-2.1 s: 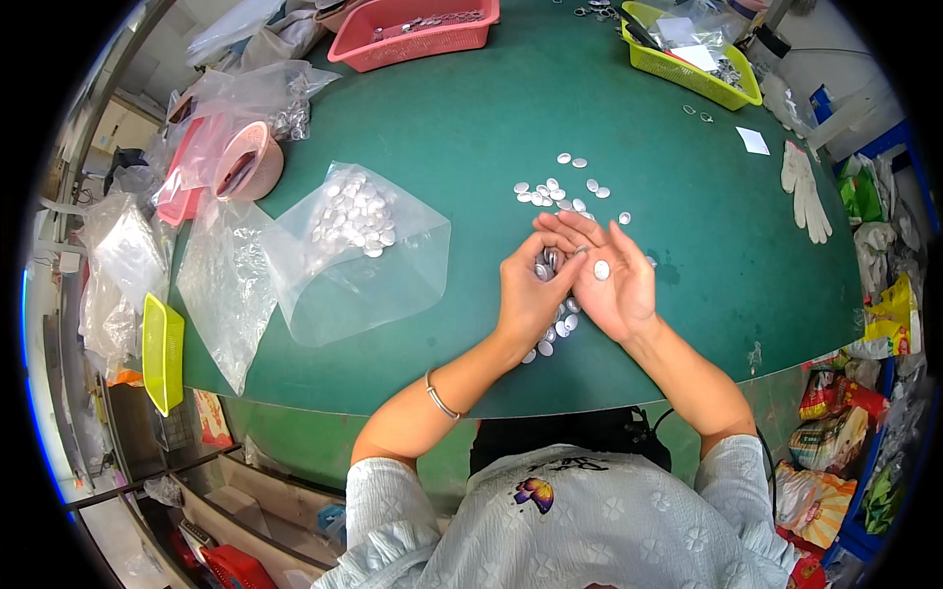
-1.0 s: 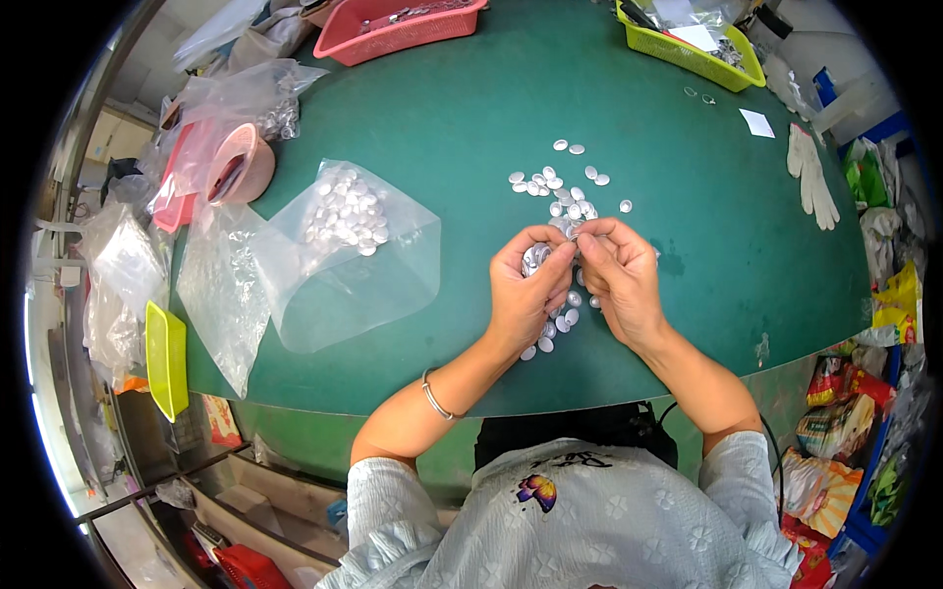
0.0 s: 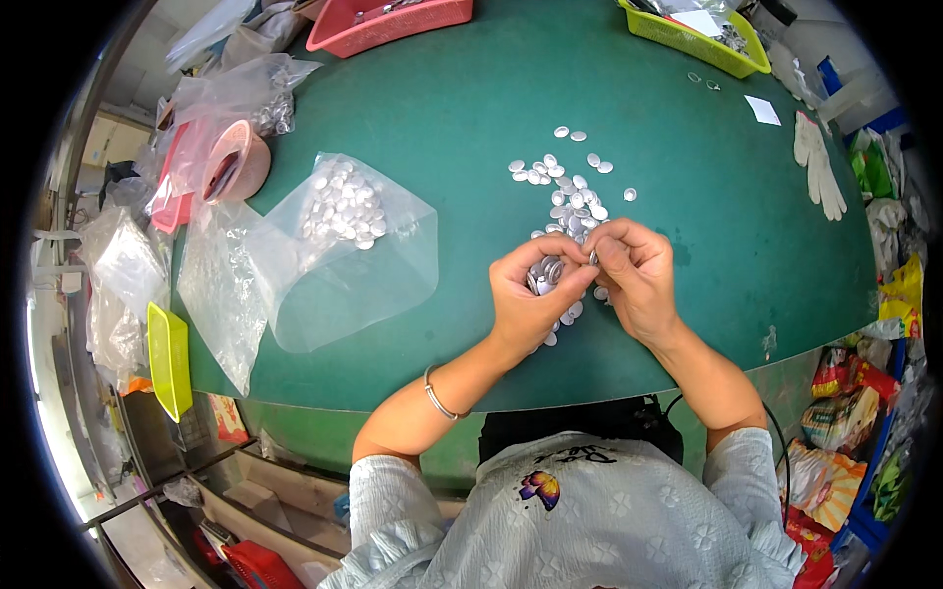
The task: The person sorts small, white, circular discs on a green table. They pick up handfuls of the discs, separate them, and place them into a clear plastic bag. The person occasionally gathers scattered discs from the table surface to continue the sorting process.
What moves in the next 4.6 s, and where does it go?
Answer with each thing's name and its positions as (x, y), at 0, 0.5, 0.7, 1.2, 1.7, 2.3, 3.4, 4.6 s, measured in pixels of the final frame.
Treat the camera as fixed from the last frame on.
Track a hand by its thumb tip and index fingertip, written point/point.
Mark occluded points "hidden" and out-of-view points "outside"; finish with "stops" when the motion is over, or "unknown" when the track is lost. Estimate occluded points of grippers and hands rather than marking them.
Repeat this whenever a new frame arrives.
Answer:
handful of small white discs: (545, 274) (549, 282) (549, 282) (550, 285) (549, 283) (548, 282) (569, 272) (554, 289)
left hand: (591, 272)/(582, 259) (600, 280)/(592, 260) (598, 280)/(588, 265) (601, 282)/(589, 270) (600, 280)/(588, 268) (589, 273)/(590, 265) (609, 273)/(603, 248) (548, 230)/(576, 237)
right hand: (597, 241)/(581, 246) (598, 249)/(583, 255) (598, 251)/(584, 257) (602, 248)/(594, 250) (601, 244)/(593, 251) (602, 245)/(590, 248) (652, 189)/(585, 190) (551, 330)/(529, 268)

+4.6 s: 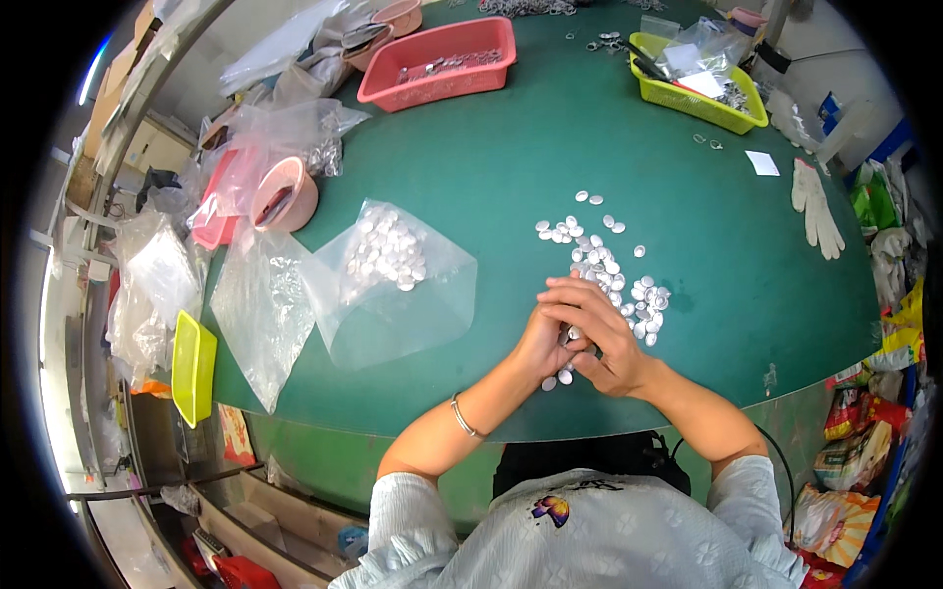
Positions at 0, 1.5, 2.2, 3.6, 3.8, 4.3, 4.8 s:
handful of small white discs: (570, 336) (558, 315) (373, 289) hidden hidden hidden hidden
handful of small white discs: (642, 306) (642, 306) (642, 306) (607, 322) (603, 322) (585, 313) (580, 286)
left hand: (566, 284)/(590, 290) (552, 278)/(579, 267) (352, 268)/(355, 254) (601, 341)/(604, 304) (586, 336)/(595, 320) (563, 295)/(570, 288) (547, 243)/(558, 240)
right hand: (566, 363)/(549, 313) (564, 307)/(566, 280) (559, 300)/(558, 285) (604, 353)/(604, 280) (590, 341)/(587, 272) (582, 321)/(581, 293) (581, 297)/(588, 278)

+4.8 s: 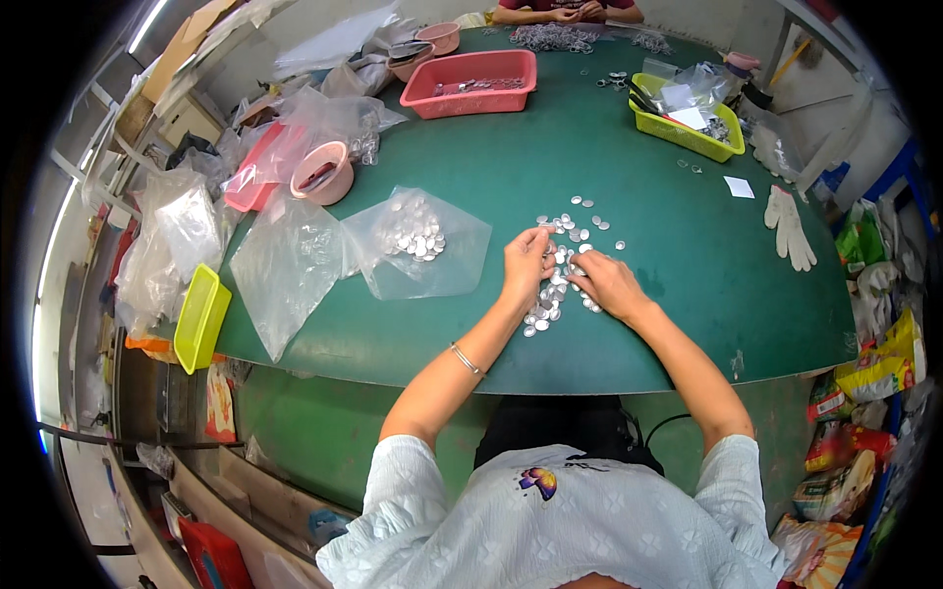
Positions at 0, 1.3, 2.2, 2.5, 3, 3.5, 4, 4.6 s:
handful of small white discs: (569, 265) (583, 252) (595, 251) (593, 253) (597, 255) (595, 259) (594, 260) (588, 264)
small bunch of white discs: hidden hidden (569, 261) (555, 247) (548, 260) (556, 258) (558, 260) (555, 286)
left hand: (545, 231)/(554, 231) (565, 220)/(583, 212) (569, 272)/(567, 249) (554, 253)/(554, 244) (546, 251)/(553, 237) (555, 259)/(561, 229) (556, 258)/(563, 234) (569, 285)/(570, 269)
right hand: (570, 279)/(576, 263) (584, 242)/(574, 230) (600, 237)/(579, 224) (602, 242)/(579, 229) (607, 245)/(586, 232) (607, 250)/(584, 236) (603, 251)/(580, 238) (594, 252)/(569, 243)

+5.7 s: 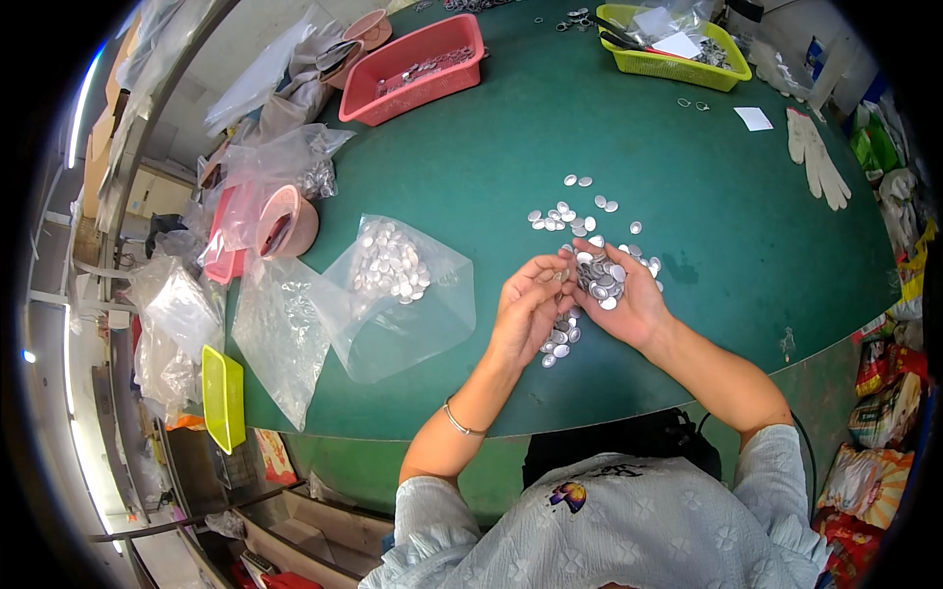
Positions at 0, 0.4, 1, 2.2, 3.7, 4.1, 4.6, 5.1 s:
small bunch of white discs: (558, 277) (573, 307) (556, 300) (556, 292) (552, 296) (551, 305) (567, 305) (547, 294)
left hand: (564, 275)/(568, 265) (599, 308)/(594, 285) (584, 290)/(577, 270) (568, 285)/(565, 273) (584, 290)/(581, 276) (563, 279)/(569, 289) (596, 299)/(592, 287) (575, 286)/(575, 288)

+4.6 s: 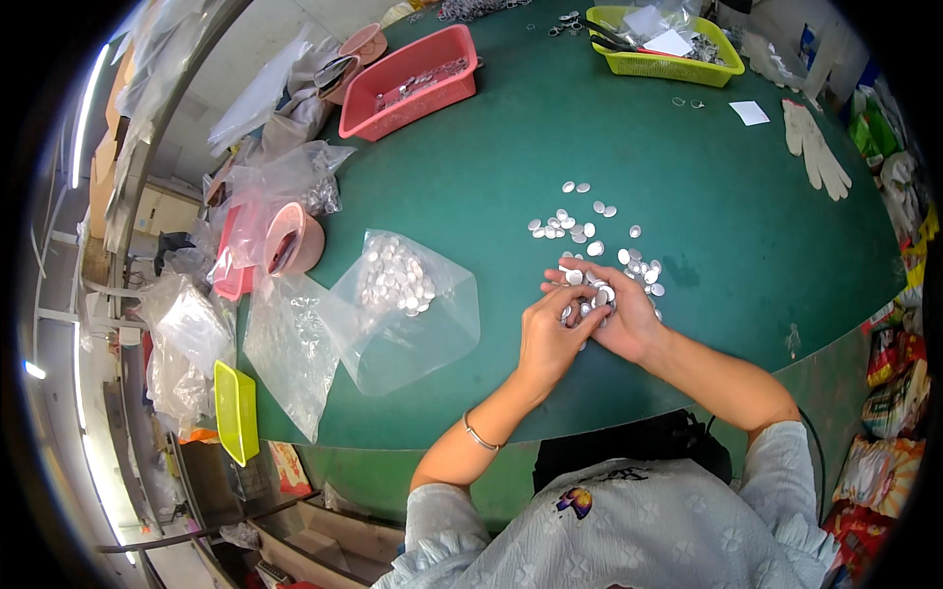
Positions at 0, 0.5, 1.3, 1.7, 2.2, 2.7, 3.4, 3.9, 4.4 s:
small bunch of white discs: (569, 312) (548, 303) (558, 309) (574, 324) (544, 303) (552, 304) (536, 299) (559, 309) (537, 298)
left hand: (597, 305)/(593, 293) (575, 293)/(576, 295) (571, 288)/(574, 293) (601, 315)/(597, 300) (574, 289)/(576, 289) (583, 297)/(577, 284) (539, 274)/(552, 284) (585, 299)/(581, 286) (570, 286)/(564, 279)

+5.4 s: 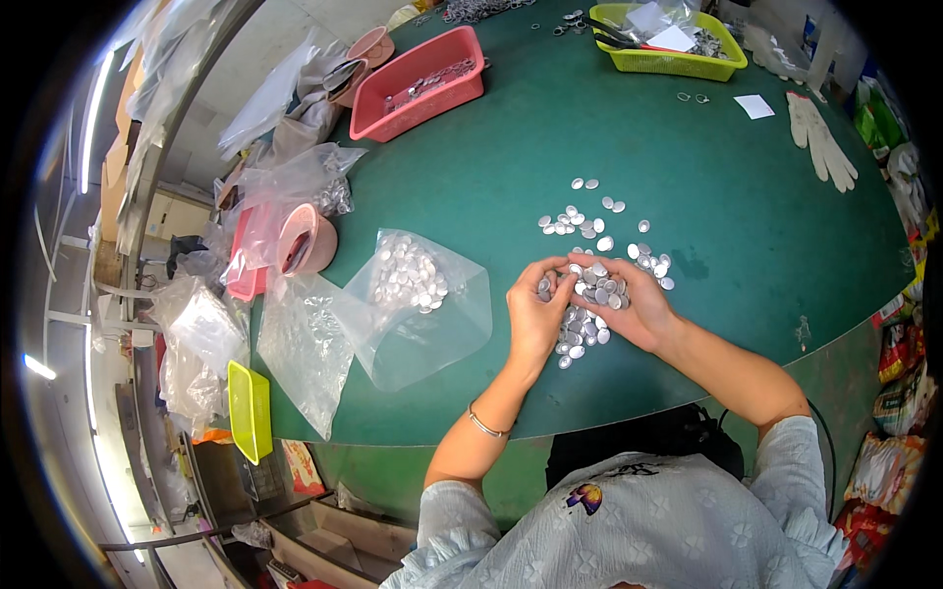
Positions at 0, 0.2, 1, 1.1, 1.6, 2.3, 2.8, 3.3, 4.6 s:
small bunch of white discs: (547, 286) (550, 288) (560, 297) (561, 299) (560, 297) (560, 296) (548, 292) (576, 305) (568, 298)
left hand: (572, 277)/(565, 264) (571, 277)/(564, 266) (590, 283)/(580, 266) (588, 284)/(577, 268) (587, 281)/(579, 270) (583, 289)/(579, 271) (576, 278)/(580, 282) (605, 308)/(598, 286) (595, 284)/(583, 262)
right hand: (607, 258)/(575, 257) (607, 259)/(575, 259) (606, 257)/(570, 257) (605, 258)/(569, 259) (605, 260)/(570, 260) (615, 252)/(576, 248) (617, 248)/(578, 243) (614, 251)/(575, 249) (600, 260)/(590, 274)

